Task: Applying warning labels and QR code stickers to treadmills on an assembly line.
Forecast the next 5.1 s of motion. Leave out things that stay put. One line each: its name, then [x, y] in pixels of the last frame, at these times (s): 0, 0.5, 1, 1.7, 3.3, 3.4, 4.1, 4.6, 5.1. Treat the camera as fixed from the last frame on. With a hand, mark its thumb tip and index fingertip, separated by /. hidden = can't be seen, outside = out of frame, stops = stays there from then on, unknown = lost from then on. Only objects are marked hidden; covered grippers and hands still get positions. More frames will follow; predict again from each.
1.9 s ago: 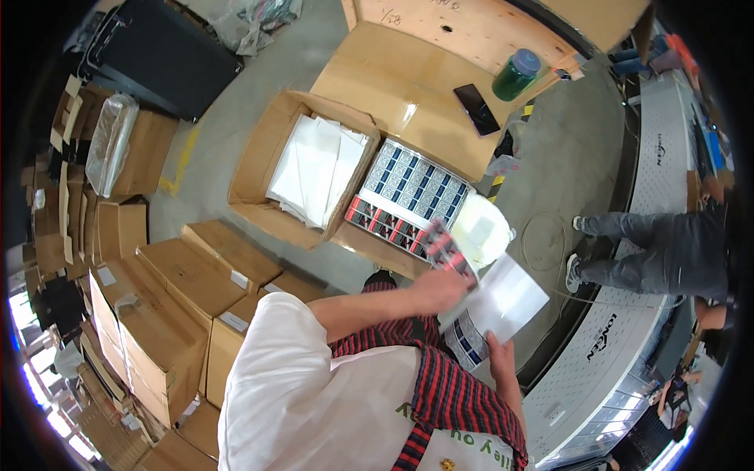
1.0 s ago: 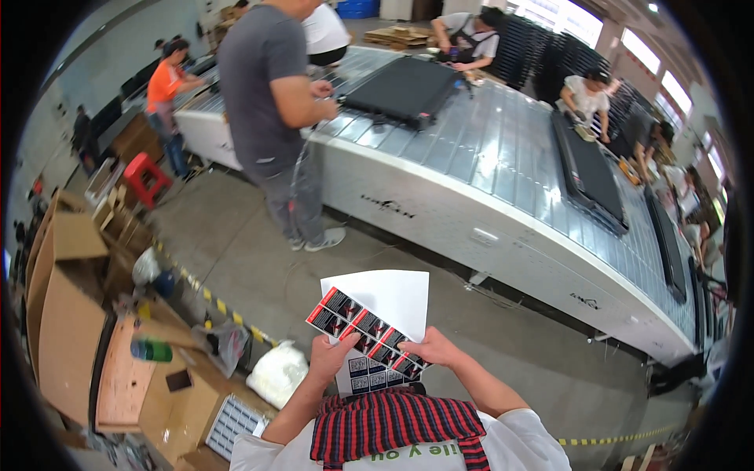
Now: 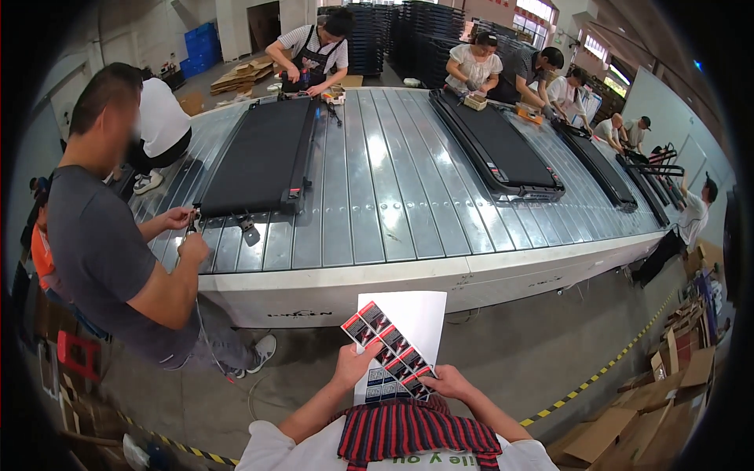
strip of red and black warning labels: [391, 350] [391, 343] [393, 335] [400, 286] [376, 282] [362, 266] [312, 261] [312, 250] [332, 221]
white sheets with QR code stickers: [401, 339] [401, 332] [403, 325] [408, 278] [388, 268] [377, 256] [320, 251] [311, 244] [313, 202]
red and black warning label: hidden hidden hidden hidden hidden hidden hidden [315, 223] [333, 198]
red and black warning label: hidden hidden hidden hidden hidden hidden hidden [299, 232] [318, 208]
right hand: [420, 380]/[421, 376] [422, 378]/[423, 373] [423, 366]/[425, 362] [433, 314]/[436, 315] [400, 305]/[401, 304] [393, 275]/[396, 277] [327, 276]/[331, 275] [316, 230]/[317, 229] [338, 210]/[338, 211]

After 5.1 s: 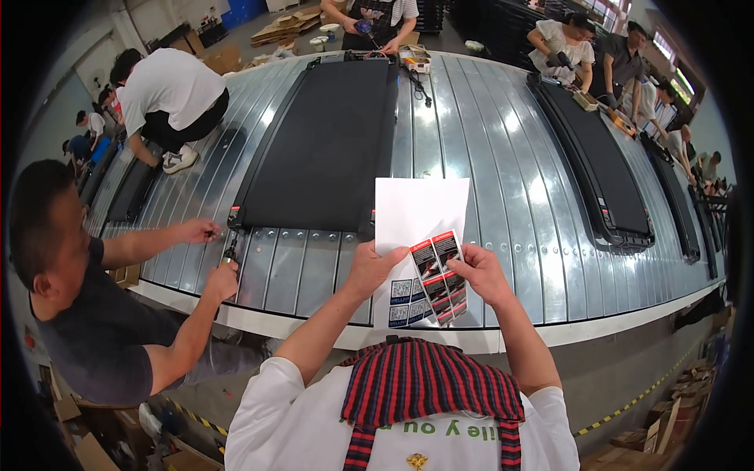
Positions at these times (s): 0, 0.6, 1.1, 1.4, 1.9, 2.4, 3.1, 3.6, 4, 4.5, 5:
strip of red and black warning labels: [441, 278] [446, 262] hidden hidden hidden [384, 267] [366, 220] [356, 257] [361, 242] [359, 250] [302, 278]
white sheets with QR code stickers: [418, 247] [416, 245] [398, 248] [394, 252] [386, 250] [368, 233] [359, 227] [357, 224] [330, 217] [362, 229] [325, 287]
red and black warning label: [445, 245] [445, 237] hidden hidden hidden hidden [358, 209] [356, 211] [394, 184] [409, 183] [399, 213]
red and black warning label: [424, 254] [427, 248] hidden hidden hidden hidden hidden hidden [355, 209] [368, 198] [339, 264]
left hand: [406, 250]/[407, 247] [411, 248]/[410, 242] [407, 251]/[408, 249] [404, 254]/[405, 251] [394, 252]/[395, 248] [383, 241]/[383, 230] [361, 224]/[363, 216] [350, 230]/[355, 222] [323, 220]/[337, 217] [350, 243]/[354, 235] [308, 266]/[312, 265]
right hand: [450, 262]/[448, 260] [453, 248]/[450, 247] [420, 253]/[421, 246] [414, 256]/[414, 249] [408, 255]/[406, 248] [389, 239]/[391, 240] [369, 232]/[370, 222] [349, 247]/[338, 237] [371, 239]/[397, 193] [376, 222]/[408, 198] [405, 212]/[406, 214]

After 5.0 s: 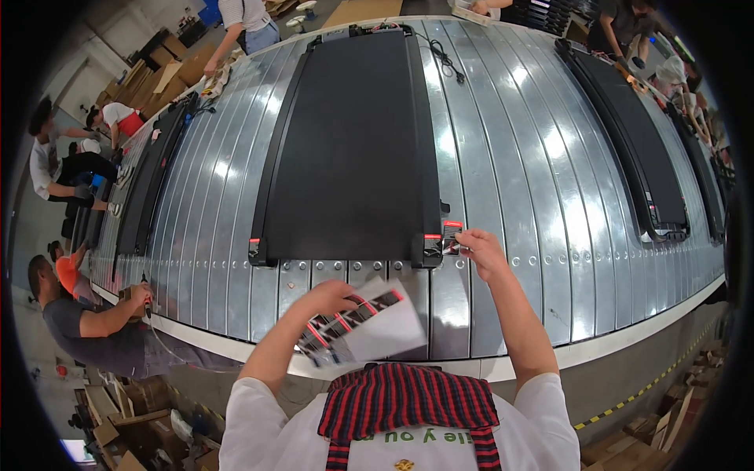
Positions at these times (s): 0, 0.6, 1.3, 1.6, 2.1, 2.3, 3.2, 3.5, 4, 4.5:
strip of red and black warning labels: [348, 320] [380, 265] [390, 266] [393, 266] [401, 264] [402, 264] [398, 263] [400, 264] [398, 263] [302, 259]
white sheets with QR code stickers: [375, 327] [397, 277] [397, 278] [397, 278] [401, 281] [402, 282] [398, 279] [398, 281] [404, 270] [317, 243]
red and black warning label: [451, 235] [432, 217] stops
red and black warning label: [386, 299] hidden hidden hidden hidden hidden hidden hidden hidden [283, 206]
left hand: [353, 306]/[356, 303] [399, 264]/[404, 261] [403, 262]/[406, 261] [405, 260]/[407, 259] [413, 261]/[414, 257] [414, 262]/[416, 257] [415, 257]/[416, 258] [415, 259]/[416, 258] [400, 257]/[399, 253] [285, 254]/[294, 242]
right hand: [459, 235]/[459, 235] [439, 219]/[441, 220] [441, 219]/[443, 221] [441, 219]/[443, 221] [442, 220]/[443, 223] [442, 221]/[444, 225] [445, 220]/[447, 224] [444, 221]/[464, 209] [439, 203]/[463, 202] [346, 249]/[346, 243]

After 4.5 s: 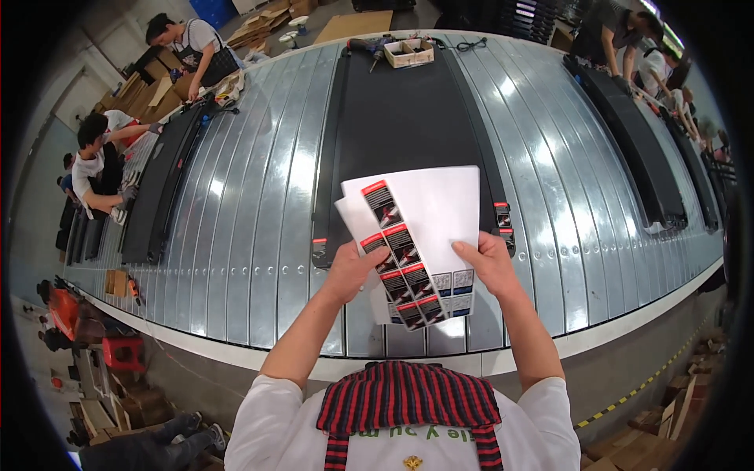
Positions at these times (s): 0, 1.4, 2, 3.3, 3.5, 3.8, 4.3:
strip of red and black warning labels: [402, 259] [275, 281] [286, 294] [260, 282] [257, 272] [254, 280] [281, 300]
white sheets with QR code stickers: [422, 241] [294, 231] [258, 263] [238, 247] [251, 243] [253, 258] [284, 264]
red and black warning label: [381, 204] [255, 207] [248, 229] [247, 214] [255, 212] [255, 221] [314, 259]
left hand: [386, 254]/[389, 242] [267, 266]/[291, 264] [282, 288]/[293, 284] [252, 283]/[262, 271] [253, 273]/[260, 257] [264, 278]/[267, 265] [280, 300]/[283, 290]
right hand: [458, 246]/[450, 241] [281, 318]/[277, 305] [288, 313]/[286, 294] [276, 282]/[275, 283] [290, 270]/[292, 273] [244, 298]/[237, 290] [273, 309]/[269, 302]

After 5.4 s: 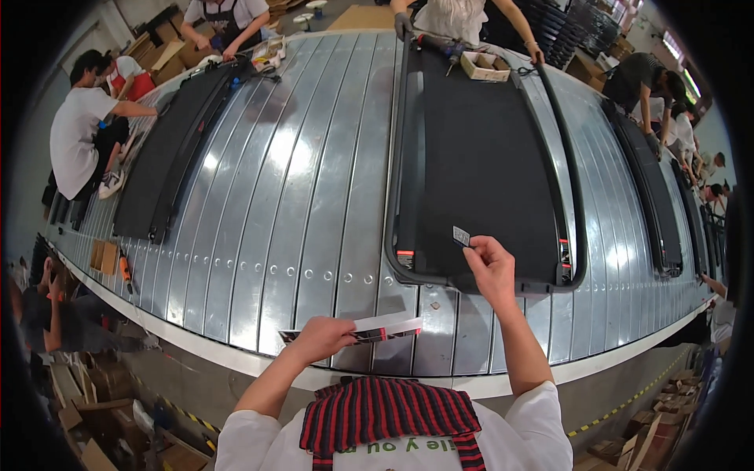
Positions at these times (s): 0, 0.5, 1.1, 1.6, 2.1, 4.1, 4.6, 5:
strip of red and black warning labels: [359, 334] [351, 314] [381, 289] [380, 285] [381, 283] [382, 282] [381, 282] [334, 280]
white sheets with QR code stickers: [365, 325] [362, 333] [375, 301] [374, 301] [375, 298] [374, 303] [373, 303] [360, 284]
blue and white QR code sticker: [462, 237] [417, 250] [406, 245] stops
left hand: [354, 340]/[348, 334] [358, 314]/[358, 313] [375, 287]/[380, 285] [374, 285]/[380, 283] [377, 282]/[380, 280] [383, 276]/[382, 275] [380, 276]/[382, 274] [316, 287]/[320, 281]
right hand: [467, 251]/[471, 244] [427, 247]/[430, 251] [413, 243]/[415, 247] [416, 243]/[417, 246] [416, 242]/[417, 246] [416, 244]/[415, 247] [415, 248]/[420, 239] [401, 243]/[411, 226]

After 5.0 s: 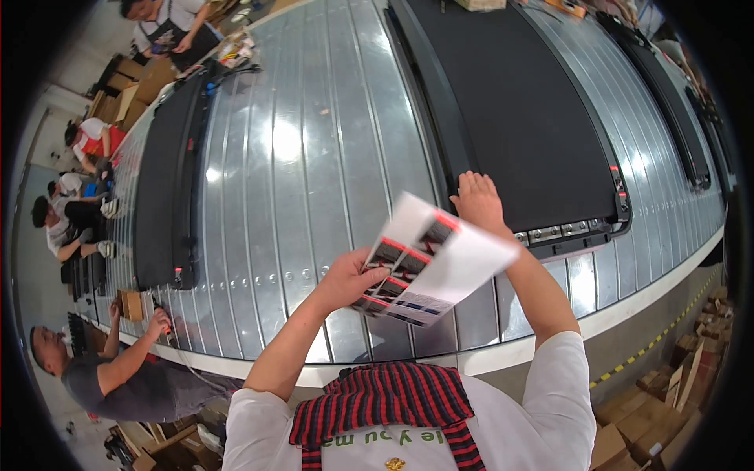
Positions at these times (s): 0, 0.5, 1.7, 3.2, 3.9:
strip of red and black warning labels: [403, 265] [331, 315] [413, 395] [487, 356] [449, 354]
white sheets with QR code stickers: [434, 261] [357, 293] [372, 339] [460, 268] [415, 296]
red and black warning label: [438, 232] [311, 252] [400, 349] [453, 331] [488, 292]
left hand: [385, 278]/[386, 270] [330, 316]/[336, 300] [375, 367]/[381, 344] [443, 284]/[443, 276] [406, 320]/[400, 298]
right hand: [458, 203]/[465, 182] [398, 290]/[394, 281] [410, 366]/[417, 353] [478, 325]/[477, 325] [488, 333]/[498, 321]

